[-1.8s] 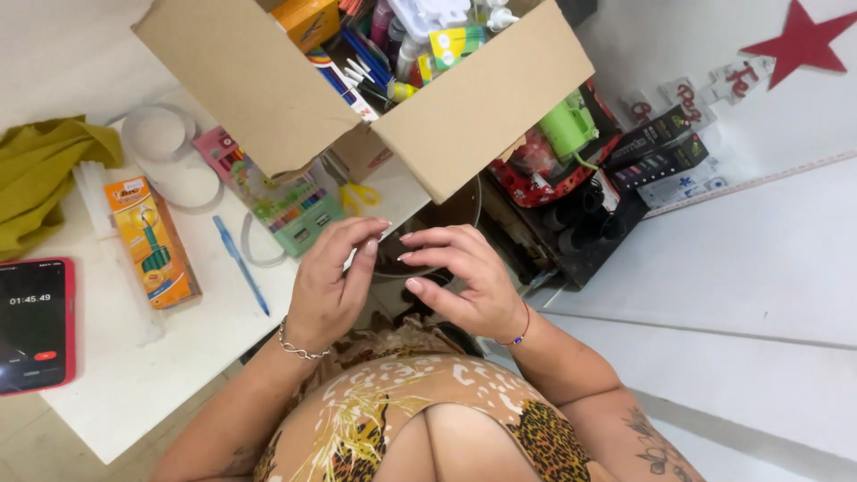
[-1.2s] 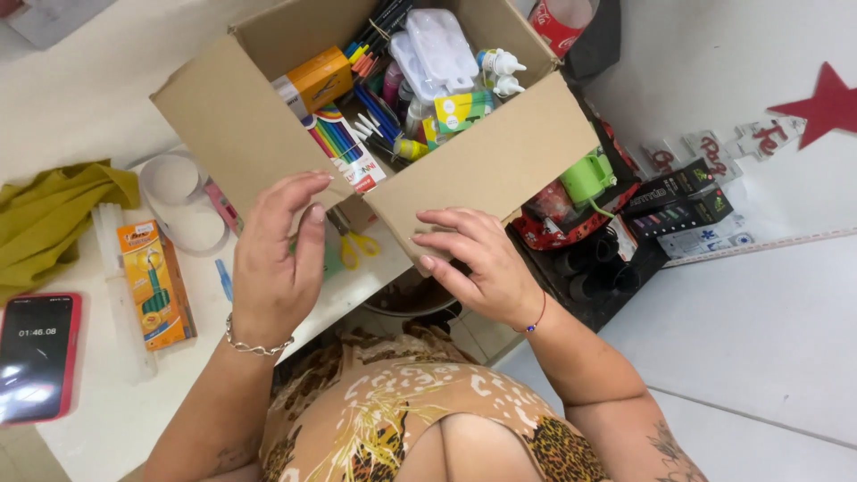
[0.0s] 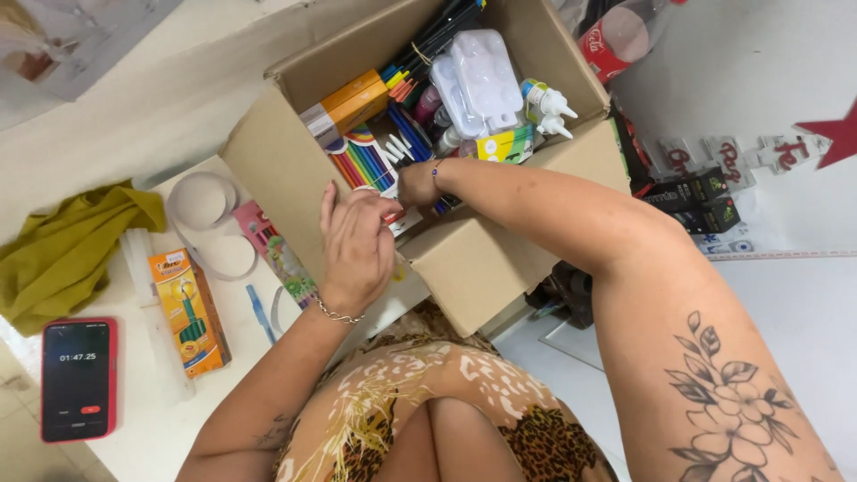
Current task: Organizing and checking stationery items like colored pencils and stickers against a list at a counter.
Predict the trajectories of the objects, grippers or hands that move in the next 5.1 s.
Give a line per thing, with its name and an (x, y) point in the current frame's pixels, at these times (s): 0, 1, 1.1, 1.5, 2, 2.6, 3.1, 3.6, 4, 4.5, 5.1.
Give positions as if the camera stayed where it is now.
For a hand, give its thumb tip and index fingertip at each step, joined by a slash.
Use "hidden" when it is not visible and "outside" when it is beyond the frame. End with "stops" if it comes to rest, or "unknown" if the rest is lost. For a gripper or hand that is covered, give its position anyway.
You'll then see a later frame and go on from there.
stack of white Innovation colored pencil boxes: (366, 167) (382, 163) (394, 166) (454, 149) (540, 351) (335, 349) (292, 361) (308, 375) (292, 367) (271, 359) (214, 369)
orange BIC pencil box: (189, 312) (189, 312) (189, 312) (189, 312) (189, 312) (189, 312) (183, 311) (193, 291) (178, 274) (163, 288) (84, 401)
thin rubber band: hidden hidden hidden (441, 145) (547, 352) (347, 359) (292, 366) (311, 374) (291, 366) (268, 360) (214, 380)
left hand: (378, 223)/(398, 209) (383, 216)/(394, 195) (391, 215)/(394, 192) (410, 280)/(405, 258) (420, 377)/(369, 302) (259, 429)/(273, 377) (243, 352)/(175, 339) (237, 344)/(222, 310) (225, 318)/(206, 286) (202, 337)/(210, 302) (178, 411)/(168, 362)
right hand: (423, 213)/(413, 205) (387, 173)/(414, 173) (398, 163)/(421, 167) (479, 145)/(501, 105) (636, 372)/(670, 309) (358, 409)/(373, 331) (298, 395)/(321, 325) (311, 402)/(350, 345) (293, 395)/(320, 340) (276, 375)/(295, 323) (250, 376)/(259, 320)

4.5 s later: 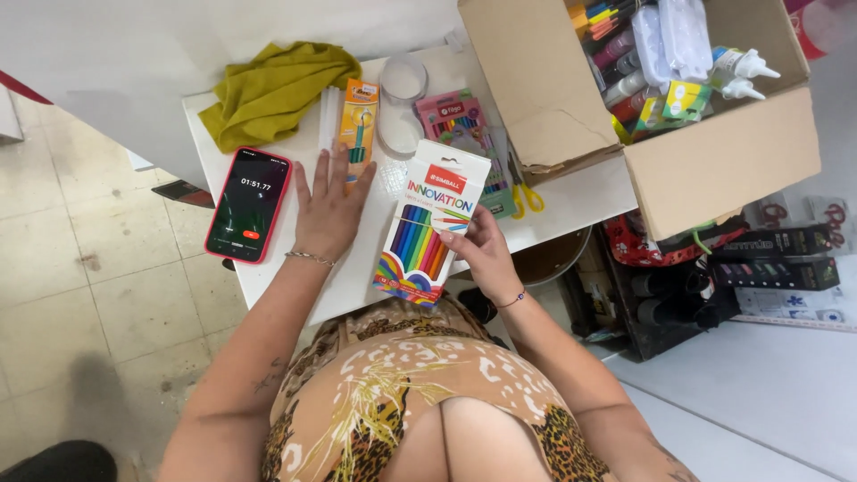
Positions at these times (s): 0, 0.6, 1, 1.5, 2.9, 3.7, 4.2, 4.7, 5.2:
stack of white Innovation colored pencil boxes: (431, 224) (388, 210) (378, 218) (374, 218) (332, 238) (333, 242) (305, 215) (302, 200) (338, 223)
thin rubber band: (428, 224) (388, 217) (383, 239) (408, 230) (400, 240) (405, 237) (400, 250) (403, 234) (412, 226)
left hand: (356, 198)/(372, 168) (374, 218)/(356, 186) (363, 249)/(338, 199) (359, 257)/(347, 205) (358, 264)/(347, 236) (363, 271)/(346, 247) (310, 238)/(290, 200) (294, 218)/(267, 180) (367, 258)/(348, 237)
right hand: (441, 233)/(455, 200) (413, 229)/(433, 182) (416, 250)/(419, 220) (422, 228)/(414, 220) (413, 242)/(411, 242) (415, 226)/(413, 223) (417, 245)/(419, 245) (427, 229)/(432, 230) (438, 220)/(441, 217)

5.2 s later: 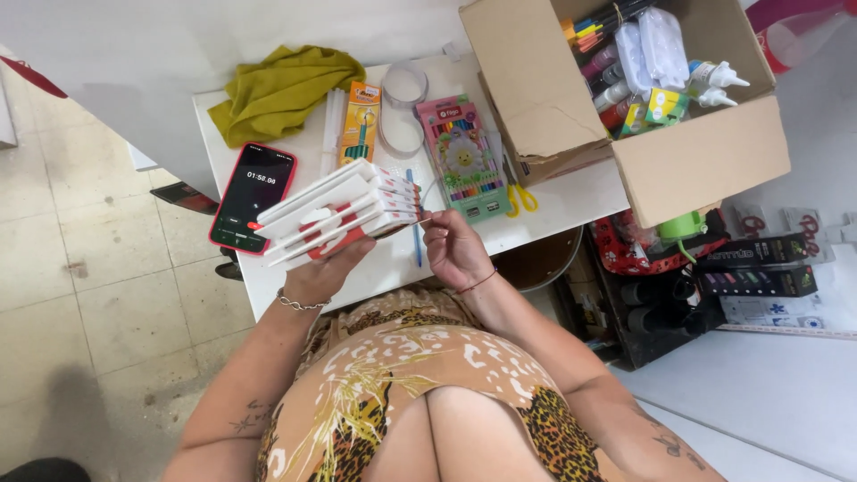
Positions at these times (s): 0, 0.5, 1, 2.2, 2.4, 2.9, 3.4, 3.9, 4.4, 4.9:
stack of white Innovation colored pencil boxes: (337, 214) (350, 218) (356, 228) (365, 209) (366, 213) (367, 217) (384, 220) (436, 203) (498, 185) (498, 185)
blue ballpoint pen: (415, 221) (415, 221) (415, 221) (415, 221) (415, 221) (415, 221) (435, 203) (496, 199) (562, 249) (599, 269)
thin rubber band: (407, 225) (388, 262) hidden hidden hidden hidden hidden hidden hidden hidden
curled scrap of white backing paper: hidden (426, 207) (426, 207) (427, 195) (452, 183) (477, 169) (480, 174) (483, 175) (514, 234) (551, 267)
left hand: (365, 249)/(347, 227) (352, 222)/(337, 209) (376, 208)/(348, 204) (363, 182)/(347, 186) (362, 185)/(348, 189) (359, 193)/(345, 195) (375, 193)/(360, 196) (424, 188)/(385, 183) (487, 226)/(498, 222) (534, 255)/(540, 245)
right hand: (432, 220)/(435, 217) (418, 253)/(413, 246) (418, 232)/(405, 227) (426, 225)/(429, 207) (440, 202)/(440, 194) (452, 195)/(458, 189) (438, 235)/(448, 227) (480, 183)/(482, 173) (514, 241)/(522, 236) (564, 258)/(561, 256)

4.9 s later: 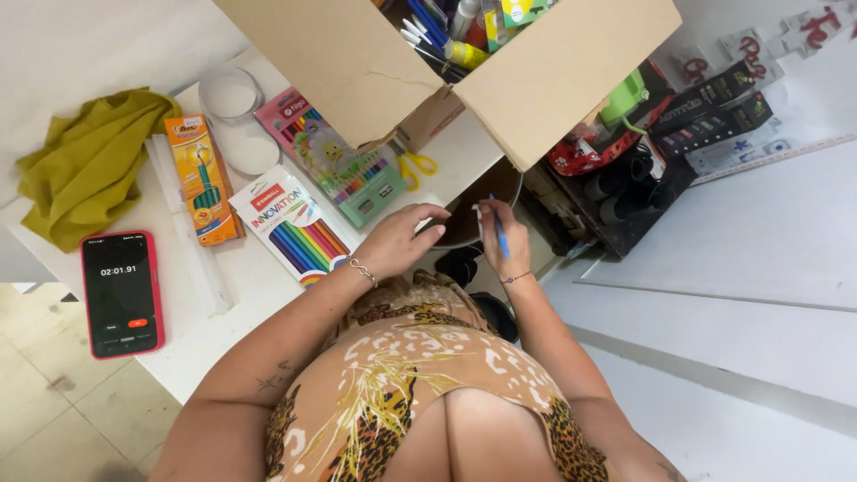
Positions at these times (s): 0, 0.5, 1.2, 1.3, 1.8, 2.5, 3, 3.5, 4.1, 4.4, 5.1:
stack of white Innovation colored pencil boxes: (292, 228) (292, 228) (273, 252) (272, 252) (286, 250) (290, 240) (302, 209) (308, 195) (319, 196) stops
blue ballpoint pen: (499, 230) (411, 221) (358, 239) (357, 243) (349, 258) (342, 262) (348, 248) (347, 244) (322, 244) (302, 269) (278, 290)
bundle of white hot glue sticks: (188, 224) (188, 224) (188, 224) (188, 224) (188, 224) (188, 224) (188, 224) (188, 224) (188, 224) (133, 255) outside
coiled strip of white sticker labels: (238, 114) (238, 114) (225, 108) (217, 117) (227, 147) (230, 151) (236, 141) (238, 137) (250, 166) stops
left hand: (443, 228)/(449, 212) (333, 193)/(331, 189) (231, 147)/(230, 126) (222, 174)/(209, 156) (288, 255)/(281, 238) (297, 255)/(286, 230) (306, 230)/(295, 203) (296, 221)/(291, 193) (246, 297)/(224, 276) (240, 274)/(195, 257) (204, 358)/(182, 330)
right hand: (487, 208)/(486, 205) (392, 217)/(385, 204) (331, 251)/(326, 227) (334, 247)/(331, 223) (333, 256)/(334, 216) (320, 257)/(323, 214) (332, 237)/(325, 209) (329, 230)/(317, 214) (297, 252)/(297, 244) (283, 266)/(275, 254) (267, 271)/(230, 270)

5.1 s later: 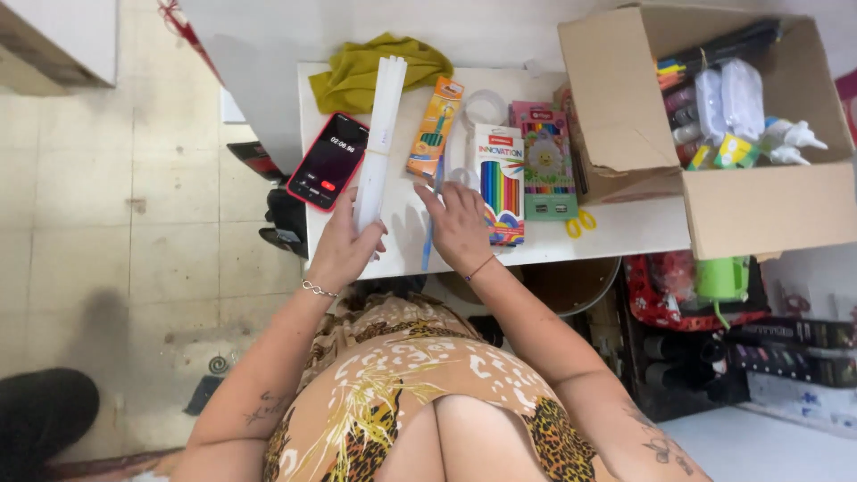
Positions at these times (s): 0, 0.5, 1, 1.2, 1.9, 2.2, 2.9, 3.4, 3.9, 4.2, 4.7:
blue ballpoint pen: (431, 225) (389, 193) (389, 193) (389, 193) hidden hidden hidden hidden hidden hidden hidden
bundle of white hot glue sticks: (379, 147) (275, 241) (64, 221) outside outside outside hidden hidden hidden hidden hidden
left hand: (381, 227)/(370, 200) (319, 295)/(298, 269) (180, 281)/(143, 251) (59, 237)/(22, 207) outside outside outside outside unknown
right hand: (436, 206)/(417, 187) (361, 222)/(341, 208) (149, 273)/(139, 239) (9, 232)/(19, 198) outside outside outside outside unknown

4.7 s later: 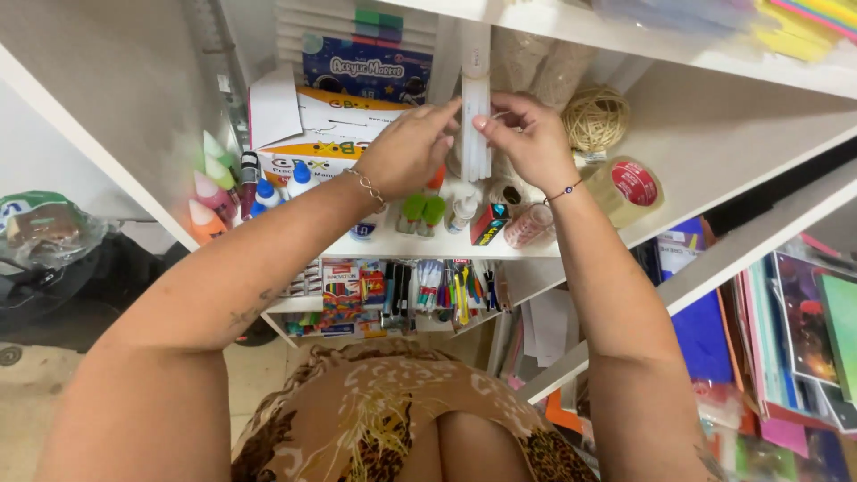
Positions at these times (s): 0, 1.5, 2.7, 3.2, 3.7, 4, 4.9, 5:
bundle of white hot glue sticks: (475, 94) (453, 95) (445, 109) hidden hidden hidden hidden hidden
left hand: (445, 141)/(463, 103) (415, 129)/(427, 105) (338, 268)/(334, 231) outside outside outside unknown
right hand: (480, 120)/(488, 95) (444, 126)/(459, 99) (353, 251)/(338, 228) outside outside outside unknown

